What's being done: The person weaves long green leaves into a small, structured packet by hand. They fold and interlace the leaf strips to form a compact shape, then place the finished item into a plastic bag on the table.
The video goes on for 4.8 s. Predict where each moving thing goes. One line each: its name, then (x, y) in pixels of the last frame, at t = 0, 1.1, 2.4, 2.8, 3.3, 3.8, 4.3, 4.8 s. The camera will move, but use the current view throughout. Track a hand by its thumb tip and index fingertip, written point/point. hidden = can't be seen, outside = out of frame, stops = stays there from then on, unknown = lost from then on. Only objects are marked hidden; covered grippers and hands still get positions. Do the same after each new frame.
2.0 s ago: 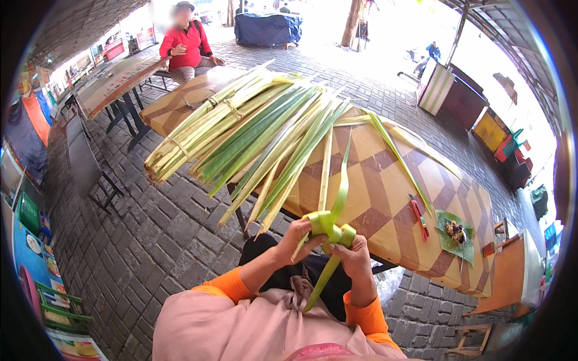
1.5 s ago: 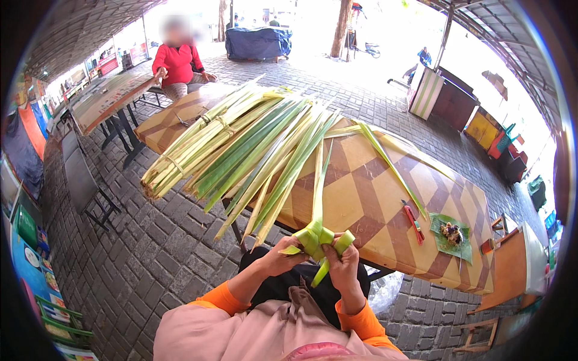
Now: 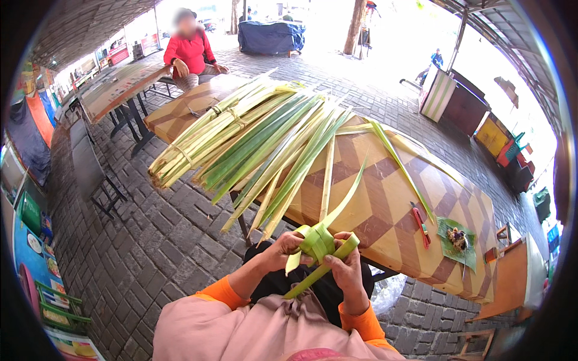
woven green leaf packet: (318, 242) (309, 254) (326, 232) (334, 227) (333, 231) (331, 238) (324, 238) (317, 241)
left hand: (312, 261)/(319, 252) (293, 266)/(295, 263) (303, 228)/(309, 229) (308, 231)/(311, 220) (309, 235)/(311, 221) (307, 238)/(308, 236) (311, 253)/(319, 243) (304, 261)/(312, 254)
right hand: (326, 255)/(335, 237) (320, 271)/(317, 263) (314, 250)/(312, 242) (324, 242)/(327, 231) (325, 249)/(326, 239) (328, 250)/(327, 242) (324, 251)/(323, 243) (321, 252)/(320, 245)

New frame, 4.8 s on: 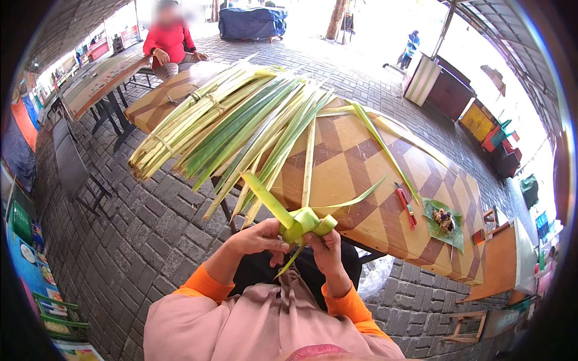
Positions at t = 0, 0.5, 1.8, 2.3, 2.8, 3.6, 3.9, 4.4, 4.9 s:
woven green leaf packet: (302, 224) (296, 206) (304, 211) (297, 204) (292, 206) (291, 205) (290, 207) stops
left hand: (289, 245)/(297, 238) (294, 219)/(296, 223) (302, 223)/(304, 226) (285, 213)/(295, 204) (282, 210)/(290, 200) (287, 218)/(289, 221) (285, 217)/(285, 223) (291, 226)/(293, 226) (279, 218)/(279, 213)
right hand: (306, 235)/(305, 228) (321, 224)/(320, 216) (315, 230)/(315, 227) (325, 222)/(321, 207) (312, 229)/(304, 217) (303, 218)/(303, 221) (311, 215)/(310, 218) (306, 223)/(303, 216) (302, 237)/(295, 227)

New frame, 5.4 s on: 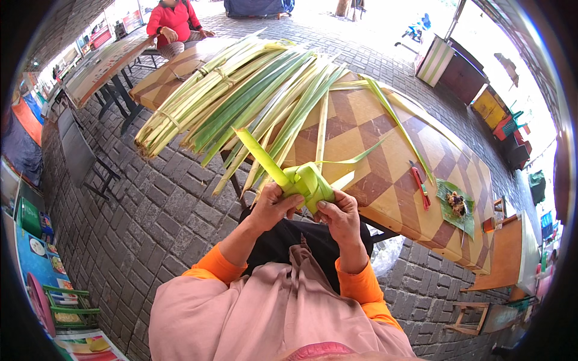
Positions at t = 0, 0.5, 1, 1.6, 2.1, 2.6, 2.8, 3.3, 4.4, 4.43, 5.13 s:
woven green leaf packet: (308, 184) (307, 190) (304, 191) (302, 190) (305, 188) (313, 168) (314, 166) (272, 159) (305, 190) (305, 190) (280, 169)
left hand: (302, 195)/(305, 187) (300, 221)/(306, 211) (302, 212)/(305, 201) (290, 211)/(295, 205) (256, 178)/(275, 168) (296, 207)/(295, 176) (302, 210)/(301, 178) (267, 178)/(278, 171) (300, 215)/(308, 207) (299, 215)/(308, 206) (270, 192)/(276, 186)
right hand: (320, 202)/(316, 196) (316, 197)/(317, 187) (310, 207)/(315, 197) (302, 217)/(331, 172) (310, 217)/(343, 174) (315, 203)/(338, 171) (313, 209)/(331, 175) (312, 234)/(308, 211) (328, 183)/(324, 168) (329, 182)/(325, 168) (326, 183)/(329, 171)

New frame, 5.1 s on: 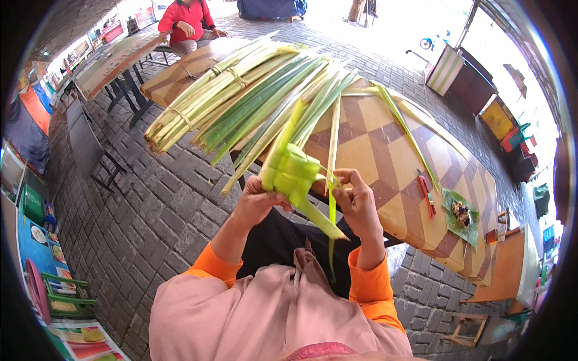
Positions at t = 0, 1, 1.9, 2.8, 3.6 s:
woven green leaf packet: (290, 171) (294, 172) (302, 181) (307, 181) (303, 173)
left hand: (279, 194)/(285, 188) (286, 193)/(292, 190) (296, 204)/(303, 197) (306, 209)/(311, 199) (302, 195)/(305, 184)
right hand: (335, 187)/(338, 176) (360, 181)/(362, 182) (323, 195)/(326, 187) (316, 209)/(324, 180) (328, 200)/(334, 175)

